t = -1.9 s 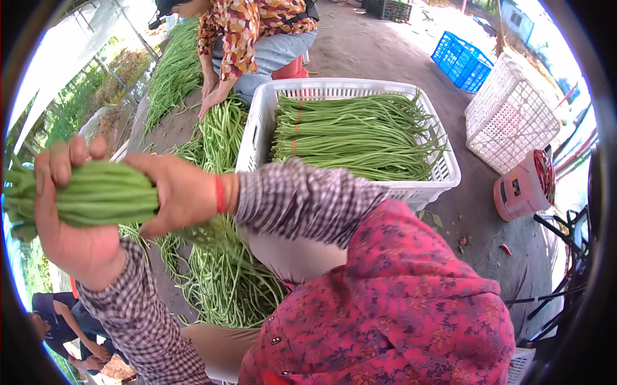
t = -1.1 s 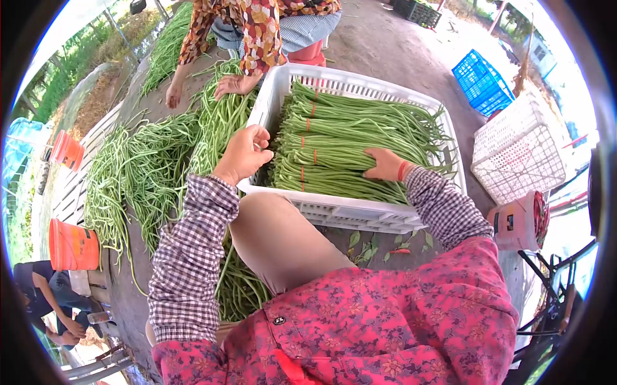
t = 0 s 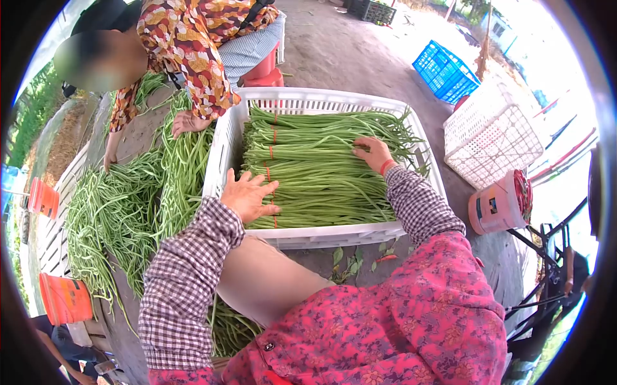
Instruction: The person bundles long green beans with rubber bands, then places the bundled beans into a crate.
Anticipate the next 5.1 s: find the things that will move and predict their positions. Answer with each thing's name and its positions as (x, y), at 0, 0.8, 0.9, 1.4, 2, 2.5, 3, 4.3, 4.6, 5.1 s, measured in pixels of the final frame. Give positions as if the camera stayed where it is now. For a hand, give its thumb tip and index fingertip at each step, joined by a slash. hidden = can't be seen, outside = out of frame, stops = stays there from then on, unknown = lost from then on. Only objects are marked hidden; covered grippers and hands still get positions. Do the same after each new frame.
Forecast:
single long green bean: hidden (327, 134) (327, 134) (327, 134) (327, 134) (327, 134) (330, 129) (342, 111) (344, 112) (317, 116)
left hand: (274, 210)/(275, 183) (289, 165)/(273, 141) (290, 165)/(273, 141) (291, 167)/(274, 143) (289, 166)/(272, 143) (296, 130)/(284, 119) (295, 133)/(286, 123) (294, 135)/(285, 127) stops
right hand: (355, 150)/(355, 142) (373, 149)/(392, 142) (396, 148)/(408, 139) (350, 121)/(358, 106) (360, 126)/(368, 119) (362, 120)/(369, 108) (352, 140)/(352, 138) (377, 111)/(380, 109) (382, 114)/(385, 109) (317, 118)/(318, 113)

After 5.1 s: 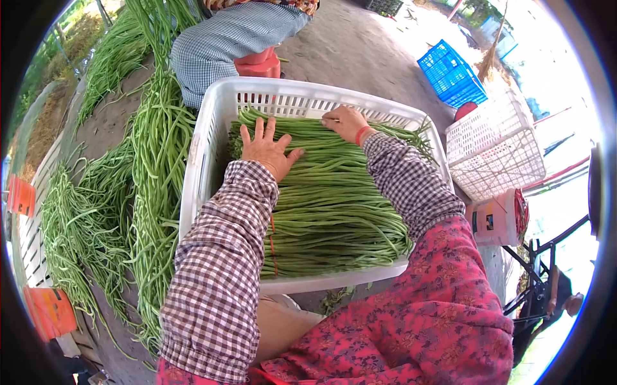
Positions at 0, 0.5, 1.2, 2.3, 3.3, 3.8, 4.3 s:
single long green bean: (326, 121) (328, 121) (159, 157) hidden hidden hidden hidden
left hand: (300, 149)/(285, 136) (300, 148)/(282, 120) (297, 149)/(280, 122) (287, 194)/(280, 163) (329, 232)/(326, 201) (328, 234)/(326, 203) unknown
right hand: (326, 124)/(327, 118) (332, 120)/(335, 119) (149, 229)/(128, 215) (315, 187)/(316, 178) (419, 192)/(423, 195) (404, 237)/(403, 211) (435, 212)/(420, 201)

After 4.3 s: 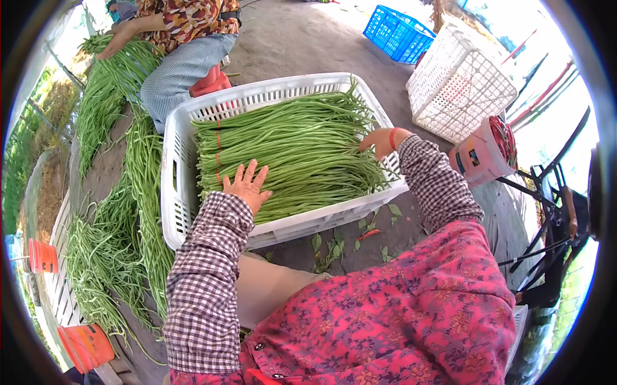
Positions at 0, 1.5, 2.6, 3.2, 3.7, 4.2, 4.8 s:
bundle of long green beans with red rubber band: hidden hidden hidden (160, 211) (129, 217) (133, 275) (122, 292)
right hand: (374, 152)/(358, 147) (376, 125)/(380, 115) (127, 226)/(126, 226) (139, 206)/(138, 188) (125, 227)/(121, 214) (138, 274)/(126, 273) (160, 278)/(143, 259)

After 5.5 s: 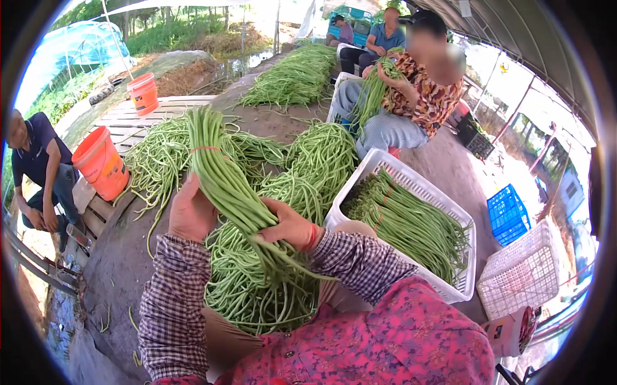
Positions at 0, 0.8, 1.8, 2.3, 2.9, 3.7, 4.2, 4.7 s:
bundle of long green beans with red rubber band: (241, 207) (252, 206) (295, 218) (269, 201) (274, 202) (273, 205) (270, 214) (275, 209)
left hand: (188, 168)/(219, 154) (269, 184)/(269, 163) (307, 203)/(310, 189) (277, 165)/(275, 160) (276, 171)/(278, 158) (272, 168)/(276, 163) (268, 179)/(273, 169) (282, 183)/(281, 171)
right hand: (256, 241)/(241, 206) (266, 155)/(249, 138) (291, 158)/(302, 157) (273, 189)/(285, 174) (284, 190)/(288, 179) (281, 191)/(282, 182) (284, 209)/(279, 194) (299, 169)/(302, 152)

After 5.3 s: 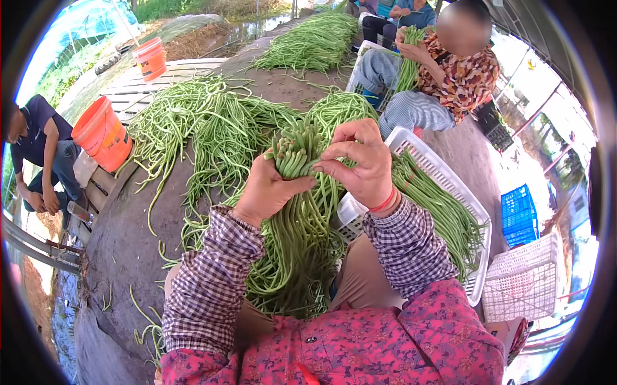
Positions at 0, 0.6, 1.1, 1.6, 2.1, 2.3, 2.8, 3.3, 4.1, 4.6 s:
bundle of long green beans with red rubber band: (294, 207) (287, 193) (283, 198) (287, 201) (286, 195) (292, 194) (291, 199) (288, 197) (279, 197) (274, 197)
left hand: (315, 181)/(314, 154) (297, 171)/(292, 136) (291, 156)/(287, 150) (242, 125)/(277, 125) (277, 170)/(283, 144) (287, 168)/(283, 133) (287, 171)/(289, 139) (284, 160)/(282, 141) (265, 159)/(272, 139) (254, 167)/(259, 138)
right hand: (322, 166)/(330, 156) (305, 175)/(310, 172) (323, 186)/(330, 182) (293, 208)/(281, 178) (312, 165)/(308, 151) (316, 162)/(322, 148) (313, 164)/(309, 183) (305, 176)/(305, 185) (312, 164)/(299, 165) (296, 181)/(288, 177)

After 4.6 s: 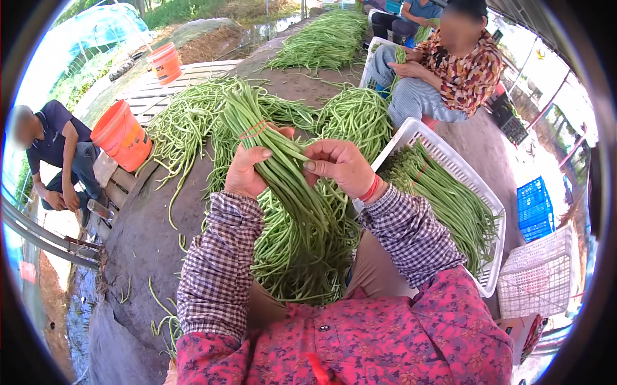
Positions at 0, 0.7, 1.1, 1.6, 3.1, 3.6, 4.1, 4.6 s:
bundle of long green beans with red rubber band: (287, 178) (279, 176) (270, 175) (278, 178) (255, 169) (252, 166) (256, 168) (260, 172)
small handful of loose long green beans: hidden hidden hidden hidden hidden (263, 131) (276, 140) (288, 130)
left hand: (269, 151)/(273, 126) (245, 143)/(258, 131) (241, 144)/(238, 127) (248, 147)/(246, 127) (200, 130)/(228, 94) (235, 127)/(235, 118) (234, 149)/(244, 130) (251, 145)/(243, 127)
right hand: (307, 163)/(300, 160) (289, 161)/(284, 154) (272, 157)/(278, 151) (273, 147)/(272, 156) (267, 189)/(259, 162) (259, 168)/(260, 145) (268, 162)/(262, 155) (278, 145)/(274, 125)

